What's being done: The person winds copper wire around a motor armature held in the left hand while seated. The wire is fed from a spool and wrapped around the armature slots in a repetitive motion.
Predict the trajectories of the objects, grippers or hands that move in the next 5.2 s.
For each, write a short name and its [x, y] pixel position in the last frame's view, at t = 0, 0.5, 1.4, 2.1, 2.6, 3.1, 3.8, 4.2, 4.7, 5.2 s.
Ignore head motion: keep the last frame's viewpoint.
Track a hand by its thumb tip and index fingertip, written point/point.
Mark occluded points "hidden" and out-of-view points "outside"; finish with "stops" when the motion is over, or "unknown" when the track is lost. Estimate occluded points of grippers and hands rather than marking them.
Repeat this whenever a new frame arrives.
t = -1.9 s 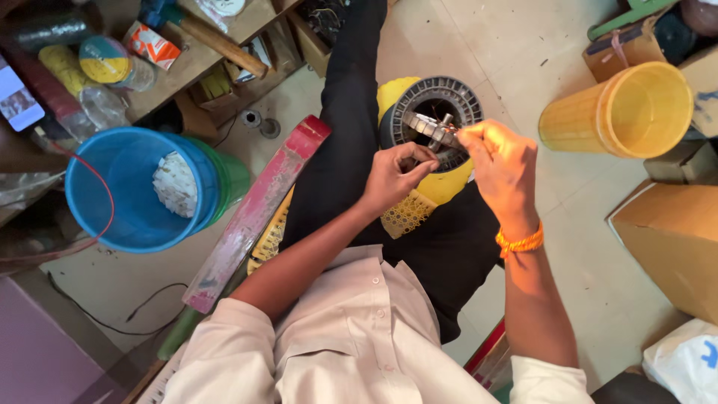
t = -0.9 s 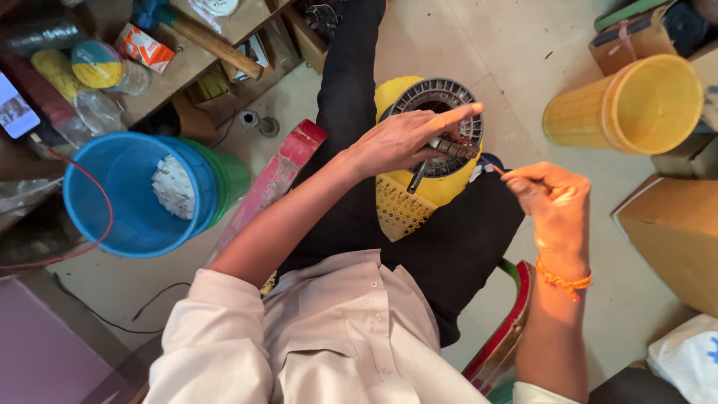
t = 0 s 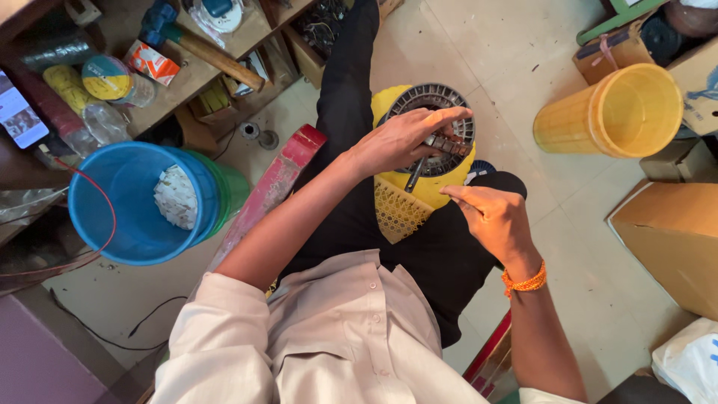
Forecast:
thin copper wire: [443, 189] [439, 202] [446, 132] [483, 141] [431, 174] [439, 175] [472, 135] [474, 162] [441, 173] [438, 157]
left hand: [438, 155]/[469, 110] [438, 156]/[470, 117] [427, 158]/[421, 162] [429, 159]/[458, 113] [423, 158]/[451, 144] [414, 176]/[412, 172] [428, 163]/[432, 154] [433, 158]/[463, 120] [424, 163]/[459, 158] [430, 169]/[422, 165]
right hand: [459, 196]/[449, 187] [452, 210]/[445, 203] [454, 127]/[452, 129] [491, 142]/[489, 143] [437, 182]/[431, 182] [445, 180]/[448, 177] [479, 133]/[481, 133] [481, 167]/[482, 166] [441, 179]/[439, 176] [447, 158]/[451, 157]

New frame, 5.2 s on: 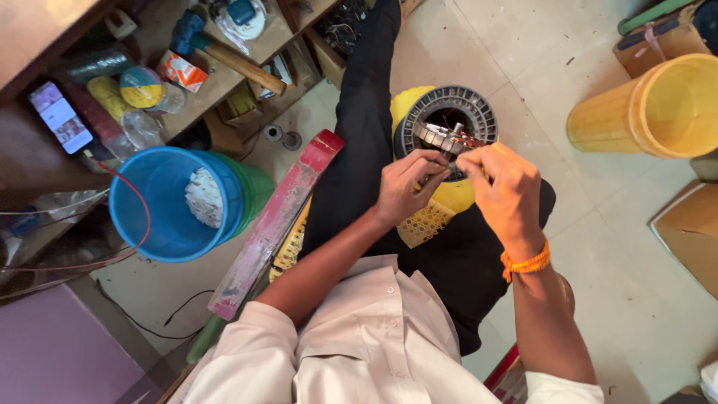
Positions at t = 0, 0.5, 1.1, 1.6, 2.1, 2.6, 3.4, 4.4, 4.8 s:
thin copper wire: [454, 162] [459, 131] [470, 129] [477, 162] [460, 172] [468, 170] [496, 141] [454, 185] [464, 147]
left hand: [447, 173]/[439, 169] [449, 153]/[442, 147] [450, 157]/[441, 153] [458, 165]/[473, 139] [445, 165]/[479, 157] [447, 175]/[443, 171] [455, 170]/[468, 154] [441, 177]/[458, 173] [445, 167]/[440, 157]
right hand: [463, 162]/[468, 161] [467, 129]/[466, 126] [475, 127]/[482, 127] [483, 166]/[487, 166] [459, 176]/[463, 174] [479, 170]/[481, 172] [500, 137]/[504, 136] [458, 190]/[462, 190] [473, 150]/[477, 149]

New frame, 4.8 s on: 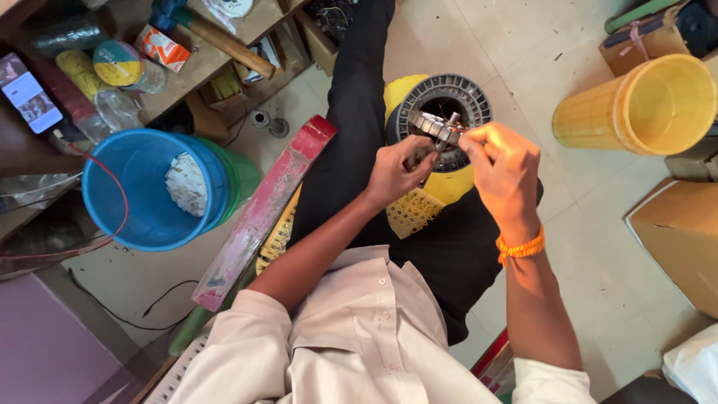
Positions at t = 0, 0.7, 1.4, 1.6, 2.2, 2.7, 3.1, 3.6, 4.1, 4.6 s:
metal motor armature with shaft: [441, 129] [450, 132] [451, 140] [450, 139] [447, 131] [445, 128] [451, 129] [450, 138] [448, 137] [448, 129]
thin copper wire: [459, 137] [478, 121] [471, 153] [458, 161] [460, 176] [460, 123] [478, 123] [468, 155] [454, 157] [460, 181]
left hand: [438, 158]/[433, 147] [448, 144]/[442, 144] [453, 155]/[480, 114] [451, 151]/[476, 126] [436, 169]/[437, 165] [443, 148]/[439, 150] [452, 155]/[453, 137] [450, 153]/[470, 116] [440, 148]/[473, 134] [434, 165]/[439, 161]
right hand: [467, 141]/[472, 140] [481, 118]/[483, 117] [477, 160]/[477, 157] [459, 166]/[462, 161] [464, 182]/[467, 177] [467, 122]/[470, 121] [484, 119]/[489, 118] [474, 159]/[477, 157] [455, 161]/[459, 155] [464, 182]/[470, 178]

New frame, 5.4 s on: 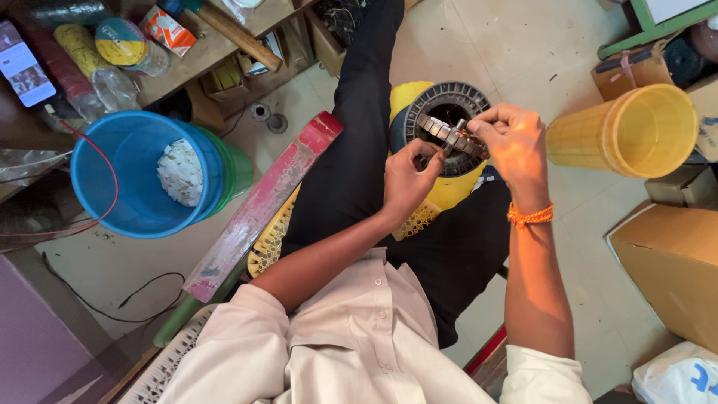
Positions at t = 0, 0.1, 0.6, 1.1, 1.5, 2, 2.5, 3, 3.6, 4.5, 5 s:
thin copper wire: [469, 126] [473, 125] [503, 140] [478, 164] [478, 161] [451, 178] [468, 158] [481, 129] [496, 159] [456, 169] [464, 169]
left hand: [440, 154]/[437, 155] [445, 151]/[441, 148] [456, 155]/[490, 121] [456, 154]/[479, 130] [456, 157]/[478, 137] [442, 168]/[467, 164] [445, 166]/[438, 163] [448, 149]/[442, 148] [457, 159]/[492, 118] [452, 159]/[483, 151] [448, 171]/[442, 165]
right hand: [475, 123]/[479, 125] [478, 123]/[484, 124] [513, 141]/[512, 140] [483, 168]/[482, 165] [484, 168]/[483, 162] [453, 181]/[453, 176] [478, 161]/[481, 163] [488, 126]/[490, 127] [505, 163]/[504, 159] [453, 170]/[456, 169] [472, 172]/[478, 171]

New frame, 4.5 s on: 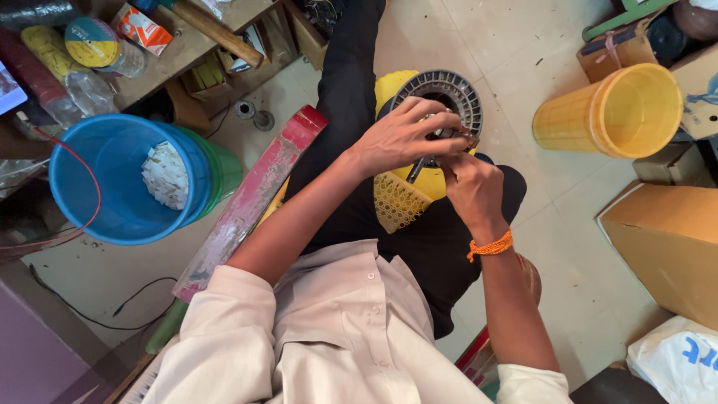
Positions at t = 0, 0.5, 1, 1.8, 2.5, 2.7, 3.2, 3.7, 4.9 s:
thin copper wire: [442, 158] [449, 158] [458, 119] [460, 150] [452, 180] [452, 151] [457, 112] [482, 126] [443, 179]
left hand: [437, 149]/[467, 139] [434, 161]/[428, 154] [438, 141]/[432, 136] [444, 148]/[471, 111] [427, 166]/[433, 159] [436, 157]/[429, 154] [437, 142]/[431, 143] [447, 155]/[452, 136] [427, 161]/[439, 156]
right hand: [439, 160]/[442, 158] [458, 161]/[463, 159] [465, 114]/[469, 116] [465, 157]/[465, 151] [456, 180]/[461, 177] [461, 150]/[465, 149] [463, 110]/[467, 112] [486, 125]/[490, 125] [447, 181]/[450, 179]

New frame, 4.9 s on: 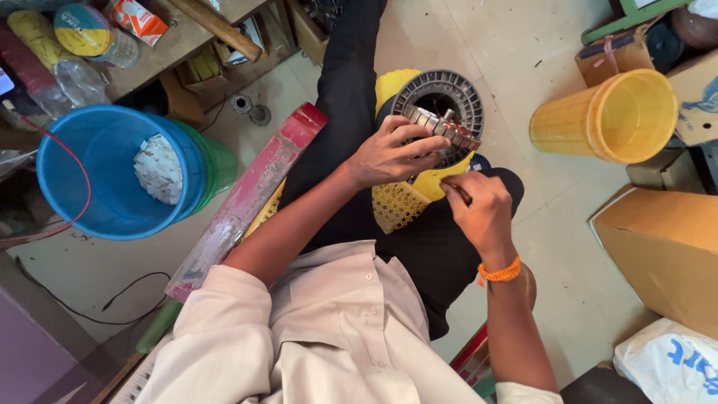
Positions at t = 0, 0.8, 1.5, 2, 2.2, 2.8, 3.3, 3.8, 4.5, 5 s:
thin copper wire: [442, 181] [453, 120] [482, 120] [489, 148] [474, 159] [438, 169] [454, 133] [463, 119] [468, 149] [441, 167]
left hand: [427, 162]/[439, 157] [432, 148]/[428, 151] [439, 141]/[430, 137] [443, 146]/[472, 117] [444, 148]/[465, 123] [427, 158]/[446, 155] [431, 153]/[428, 154] [437, 142]/[431, 142] [446, 152]/[479, 108] [426, 157]/[448, 154]
right hand: [446, 183]/[449, 181] [460, 116]/[462, 117] [485, 118]/[489, 117] [499, 151]/[498, 148] [479, 164]/[481, 161] [441, 172]/[443, 168] [463, 132]/[467, 132] [471, 117]/[474, 117] [475, 155]/[474, 151] [443, 169]/[446, 169]

